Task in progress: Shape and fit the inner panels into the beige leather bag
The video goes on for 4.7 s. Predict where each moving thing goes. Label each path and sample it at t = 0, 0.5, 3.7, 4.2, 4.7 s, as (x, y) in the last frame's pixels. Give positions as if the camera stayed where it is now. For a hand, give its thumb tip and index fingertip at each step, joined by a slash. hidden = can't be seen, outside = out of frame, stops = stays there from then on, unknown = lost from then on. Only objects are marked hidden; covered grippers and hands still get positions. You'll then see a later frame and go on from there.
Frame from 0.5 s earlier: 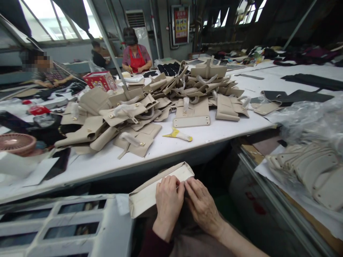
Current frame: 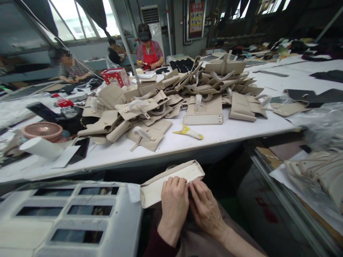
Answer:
yellow scraper tool with white handle: (188, 132) (188, 132) hidden hidden (215, 173)
left hand: (185, 184)/(187, 189) (169, 193)/(170, 196) (194, 138)/(201, 151) (212, 155)/(211, 176) (210, 166)/(209, 173)
right hand: (193, 200)/(190, 185) (181, 207)/(173, 193) unknown

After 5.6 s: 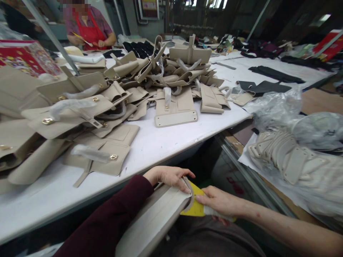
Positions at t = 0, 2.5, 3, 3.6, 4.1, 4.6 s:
beige leather bag with white base panel: (155, 220) (161, 219) (165, 212) (164, 217) stops
yellow scraper tool with white handle: (199, 204) (171, 173) (172, 170) (195, 171) (189, 169) (186, 171)
left hand: (191, 196)/(195, 178) (174, 181)/(172, 194) (178, 181)/(179, 183) (180, 186)/(174, 169) (180, 184)/(167, 164) (179, 182)/(174, 172)
right hand: (194, 198)/(201, 207) (168, 178)/(167, 185) (163, 178)/(164, 184) (184, 170)/(187, 173) (179, 167)/(189, 167) (169, 169)/(179, 165)

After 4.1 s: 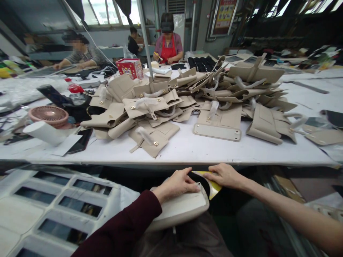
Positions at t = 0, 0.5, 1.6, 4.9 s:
yellow scraper tool with white handle: (213, 183) (209, 183) (209, 194) (173, 186)
left hand: (200, 191)/(192, 168) (200, 188)/(197, 178) (200, 190)/(195, 192) (143, 196)/(151, 197)
right hand: (203, 176)/(213, 181) (194, 173)/(204, 175) (196, 178)/(203, 186) (158, 182)/(168, 183)

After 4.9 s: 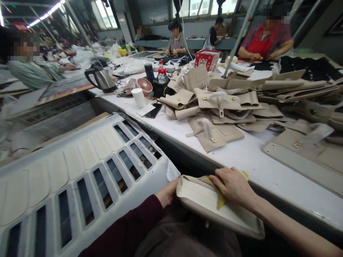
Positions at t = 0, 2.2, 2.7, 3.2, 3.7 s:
yellow scraper tool with white handle: (225, 189) (186, 172) (188, 173) (198, 181) (206, 181)
left hand: (189, 178)/(193, 183) (179, 177)/(184, 179) (183, 182)/(177, 191) (183, 178)/(185, 190) (183, 181)/(190, 178)
right hand: (211, 176)/(218, 183) (170, 172)/(181, 172) (172, 171)/(183, 172) (179, 172)/(189, 179) (194, 163)/(203, 178)

